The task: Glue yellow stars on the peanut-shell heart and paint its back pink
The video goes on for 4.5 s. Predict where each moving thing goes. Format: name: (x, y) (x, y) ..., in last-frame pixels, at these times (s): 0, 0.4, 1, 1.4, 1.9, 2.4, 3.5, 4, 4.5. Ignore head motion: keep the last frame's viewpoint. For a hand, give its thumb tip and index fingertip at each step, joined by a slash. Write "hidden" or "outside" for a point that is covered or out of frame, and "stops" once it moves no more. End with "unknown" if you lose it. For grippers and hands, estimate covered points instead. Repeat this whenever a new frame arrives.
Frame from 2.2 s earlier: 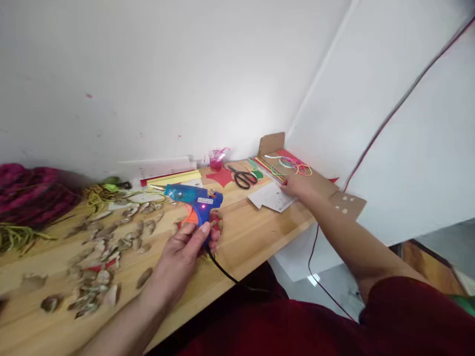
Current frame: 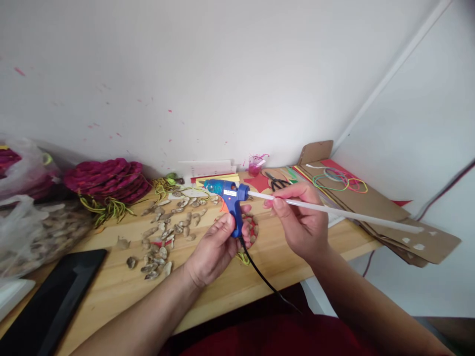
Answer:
blue hot glue gun: (230, 194) (228, 194) (233, 198) (236, 199) (237, 198) (235, 200) (240, 195) (259, 184) (255, 186)
long white glue stick: (334, 211) (330, 213) (328, 222) (327, 227) (325, 221) (314, 213) (281, 222) (304, 217) (295, 209)
left hand: (236, 214)/(249, 210) (237, 216)/(249, 212) (241, 221)/(253, 220) (245, 224)/(253, 229) (241, 223)/(255, 220) (243, 223)/(255, 218) (240, 214)/(247, 222) (228, 212)/(258, 222) (207, 326)/(209, 300)
right hand: (276, 199)/(276, 199) (275, 199)/(278, 200) (275, 203)/(280, 206) (274, 207)/(279, 209) (272, 205)/(276, 207) (270, 200)/(274, 210) (234, 212)/(237, 217) (252, 199)/(252, 199) (249, 203)/(249, 201)

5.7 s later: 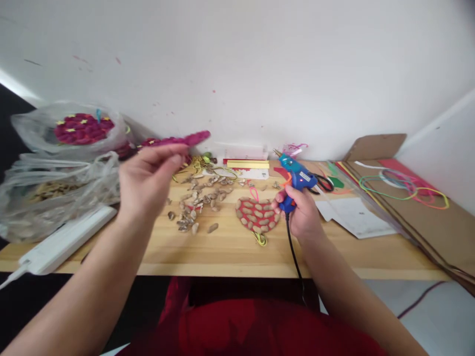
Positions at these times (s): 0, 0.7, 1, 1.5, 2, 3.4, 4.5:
blue hot glue gun: (298, 175) (307, 191) (306, 191) (306, 191) (303, 175) (294, 175) (294, 175)
long white glue stick: (334, 211) (355, 212) (354, 211) (354, 211) (367, 193) (356, 185) (355, 184)
pink peanut-shell heart with tassel: (177, 141) (263, 208) (262, 215) stops
left hand: (184, 154)/(183, 146) (262, 235)/(272, 230) (264, 243)/(270, 233) (248, 230)/(257, 217) (229, 181)/(234, 174) (233, 169)/(236, 170) (229, 165)/(231, 165)
right hand: (285, 184)/(286, 189) (292, 199)/(296, 206) (291, 198)/(296, 205) (293, 196)/(296, 204) (286, 181)/(294, 186) (278, 182)/(285, 194) (281, 182)/(286, 190)

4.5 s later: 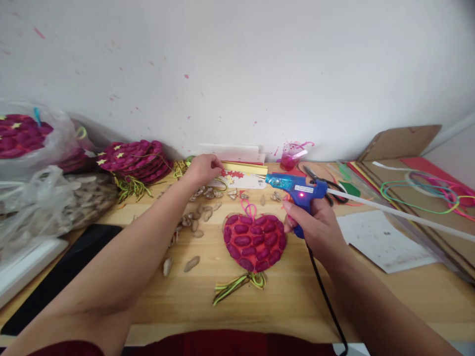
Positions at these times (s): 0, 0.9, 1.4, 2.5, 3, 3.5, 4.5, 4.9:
blue hot glue gun: (300, 190) (306, 187) (307, 186) (310, 185) (305, 188) (291, 195) (287, 198) (283, 203)
long white glue stick: (397, 213) (382, 217) (391, 215) (393, 218) (399, 222) (385, 229) (380, 233) (388, 218)
small yellow and red paper star: hidden hidden hidden (249, 170) (273, 212) (263, 220) (257, 221) (232, 208)
left hand: (218, 171)/(221, 171) (239, 182)/(233, 179) (234, 171)/(235, 173) (246, 170)/(243, 175) (277, 214)/(268, 216) (266, 225)/(259, 226) (254, 228)/(252, 229) (231, 213)/(226, 218)
right hand: (281, 200)/(288, 210) (284, 197)/(289, 198) (288, 196)/(293, 201) (288, 193)/(296, 198) (277, 206)/(286, 204) (265, 215)/(275, 213) (259, 216)/(270, 223) (267, 213)/(274, 225)

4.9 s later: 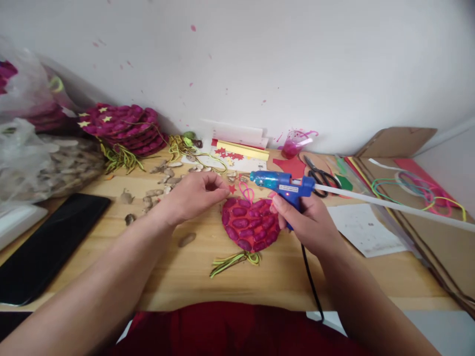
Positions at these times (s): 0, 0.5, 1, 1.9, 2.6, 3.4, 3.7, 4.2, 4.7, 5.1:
blue hot glue gun: (286, 187) (289, 198) (284, 203) (282, 201) (282, 202) (293, 194) stops
long white glue stick: (392, 206) (369, 191) (359, 193) (351, 191) (350, 192) (352, 208) (354, 208) (351, 206) stops
small yellow and red paper star: (232, 189) (233, 189) (234, 189) (236, 191) (237, 193) (241, 201) (243, 199) (242, 201) (242, 199) (243, 196)
left hand: (231, 193)/(226, 198) (231, 194)/(229, 198) (233, 195)/(230, 197) (235, 197)/(232, 199) (234, 198)/(232, 200) (237, 203)/(235, 206) (238, 202)/(236, 204) (238, 204)/(238, 204) (239, 199)/(236, 203) (242, 197)/(239, 200)
right hand: (271, 195)/(275, 208) (278, 209)/(293, 229) (273, 213)/(286, 230) (270, 212)/(284, 229) (272, 213)/(289, 231) (287, 198)/(277, 211) (286, 200)/(278, 215) stops

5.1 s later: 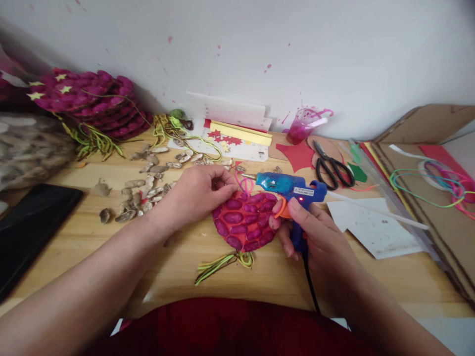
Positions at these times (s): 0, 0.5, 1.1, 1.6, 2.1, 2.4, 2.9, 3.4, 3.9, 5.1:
blue hot glue gun: (295, 190) (295, 189) (301, 186) (299, 186) (299, 186) (300, 186) (300, 186) (302, 186) (304, 185) (308, 181)
long white glue stick: (375, 210) (374, 210) (389, 216) (384, 213) (384, 214) (387, 214) (387, 213) (388, 213) (391, 214) (428, 227)
small yellow and red paper star: (239, 189) (242, 190) (239, 186) (241, 186) (241, 186) (232, 180) hidden hidden hidden hidden
left hand: (237, 190)/(234, 192) (239, 192)/(237, 193) (240, 190)/(232, 193) (237, 190)/(233, 192) (239, 187)/(237, 188) (218, 186)/(229, 185) (223, 216)/(236, 209) (219, 210)/(234, 207) (219, 211)/(235, 208) (229, 231)/(243, 173)
right hand: (286, 196)/(278, 216) (285, 196)/(279, 216) (291, 192)/(283, 209) (291, 193)/(278, 207) (291, 192)/(278, 207) (291, 193)/(280, 208) (291, 191)/(283, 210) (292, 191)/(281, 206) (293, 190)/(284, 206) (292, 186)/(282, 190)

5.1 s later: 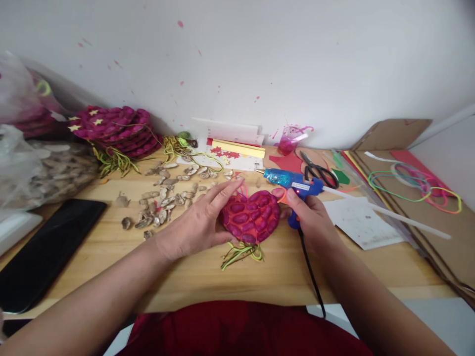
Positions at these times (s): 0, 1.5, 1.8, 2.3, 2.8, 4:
blue hot glue gun: (296, 184) (313, 233) (314, 236) (312, 186) (299, 188) (321, 176)
long white glue stick: (383, 211) (430, 282) (429, 285) (408, 219) (388, 214) (421, 223)
pink peanut-shell heart with tassel: (250, 217) (255, 270) (254, 275) (259, 222) (251, 225) (248, 248)
left hand: (233, 232)/(244, 180) (228, 221)/(243, 191) (224, 254)/(223, 209) (236, 203)/(228, 176) (240, 249)/(244, 180) (211, 176)/(212, 178)
right hand: (283, 189)/(276, 193) (301, 240)/(287, 243) (304, 244)/(286, 247) (299, 187)/(291, 190) (288, 189)/(280, 194) (313, 177)/(292, 184)

